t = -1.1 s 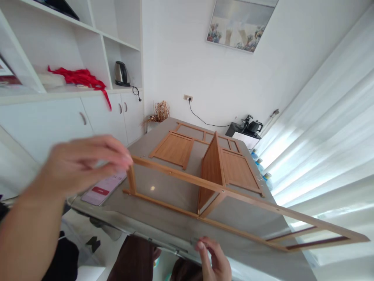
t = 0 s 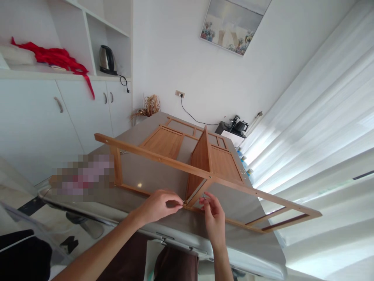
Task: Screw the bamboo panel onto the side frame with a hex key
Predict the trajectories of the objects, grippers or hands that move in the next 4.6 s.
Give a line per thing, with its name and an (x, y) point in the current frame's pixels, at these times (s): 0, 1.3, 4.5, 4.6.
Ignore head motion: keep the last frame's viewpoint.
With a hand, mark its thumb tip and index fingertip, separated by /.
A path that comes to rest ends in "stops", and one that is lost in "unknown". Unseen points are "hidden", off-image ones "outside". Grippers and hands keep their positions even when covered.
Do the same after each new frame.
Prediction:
small metal hex key: (202, 200) (196, 210) hidden hidden
long bamboo side frame: (210, 178) (210, 178) (216, 195) (217, 191)
left hand: (182, 207)/(182, 206) (181, 211)/(185, 213) (184, 198)/(187, 196) (182, 200)/(187, 200)
right hand: (206, 199)/(204, 194) (206, 203)/(201, 203) unknown

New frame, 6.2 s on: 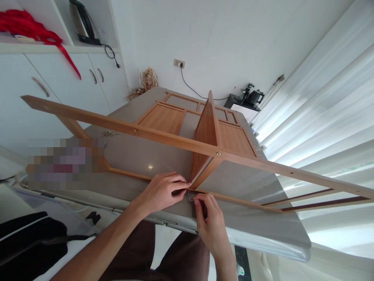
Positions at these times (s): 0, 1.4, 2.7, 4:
left hand: (184, 188)/(191, 187) (184, 194)/(188, 178) stops

